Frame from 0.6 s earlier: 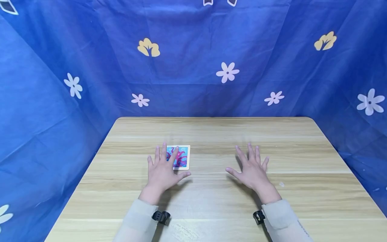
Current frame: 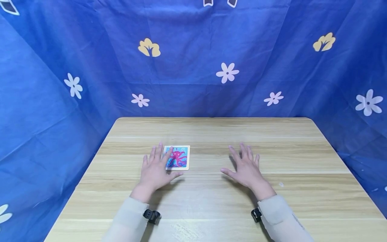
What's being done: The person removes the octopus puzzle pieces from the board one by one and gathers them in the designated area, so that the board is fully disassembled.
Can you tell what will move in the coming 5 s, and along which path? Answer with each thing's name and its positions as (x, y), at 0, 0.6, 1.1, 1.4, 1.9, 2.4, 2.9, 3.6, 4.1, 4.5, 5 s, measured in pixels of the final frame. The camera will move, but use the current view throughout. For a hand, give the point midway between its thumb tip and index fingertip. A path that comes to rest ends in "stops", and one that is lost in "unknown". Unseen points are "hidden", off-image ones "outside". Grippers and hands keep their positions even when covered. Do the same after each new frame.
wooden octopus puzzle board: (176, 157) (176, 157) (176, 157) (176, 157) (176, 157) (176, 157) (175, 156) (179, 157) (186, 160) (193, 162) (200, 164)
left hand: (166, 160) (156, 160) (153, 160) (152, 159) (151, 161) (151, 161) (151, 161) (154, 162) (162, 164) (169, 167) (176, 169)

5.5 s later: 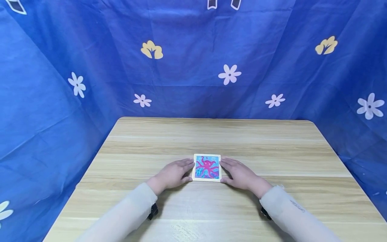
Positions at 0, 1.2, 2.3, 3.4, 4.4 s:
wooden octopus puzzle board: (207, 167) (215, 176) (216, 178) stops
left hand: (183, 172) (192, 182) (191, 183) (194, 187) (193, 188)
right hand: (210, 172) (219, 180) (220, 182) (209, 170) (196, 169)

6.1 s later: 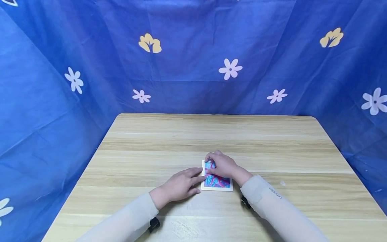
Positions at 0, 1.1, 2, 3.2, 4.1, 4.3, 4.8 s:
blue corner puzzle piece with pink tentacle: (209, 165) (209, 164) (212, 159) (232, 160) (238, 163) stops
right hand: (195, 168) (199, 164) (203, 156) (224, 158) (229, 160) stops

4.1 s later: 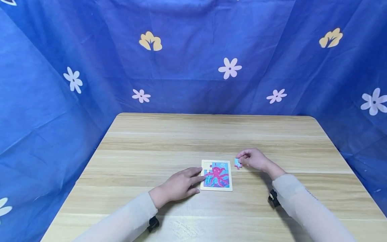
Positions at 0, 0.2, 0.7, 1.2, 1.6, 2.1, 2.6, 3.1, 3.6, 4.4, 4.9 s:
right hand: (228, 160) (228, 160) (228, 160) (228, 158) (222, 157) (213, 156) (207, 159) (204, 163) (202, 167) (202, 168) (204, 165)

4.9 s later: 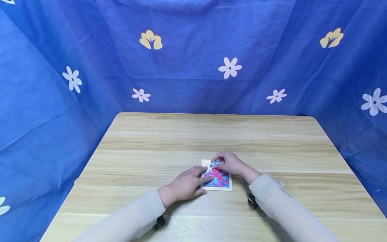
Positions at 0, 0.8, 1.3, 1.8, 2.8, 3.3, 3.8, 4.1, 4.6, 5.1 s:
blue and pink edge puzzle piece: (216, 164) (215, 163) (220, 159) (229, 159) (246, 164) (249, 164) stops
right hand: (203, 165) (205, 162) (210, 157) (219, 158) (236, 163) (240, 164) (239, 163) (239, 163) (239, 162) (232, 157)

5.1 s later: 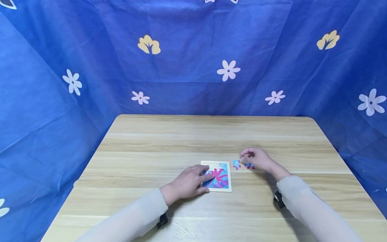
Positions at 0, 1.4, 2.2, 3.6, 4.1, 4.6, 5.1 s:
light blue corner puzzle piece: (223, 167) (223, 167) (225, 167) (224, 166) (230, 162) (238, 160) (247, 161)
right hand: (231, 158) (212, 168) (212, 171) (215, 165) (221, 159) (230, 157) (238, 158)

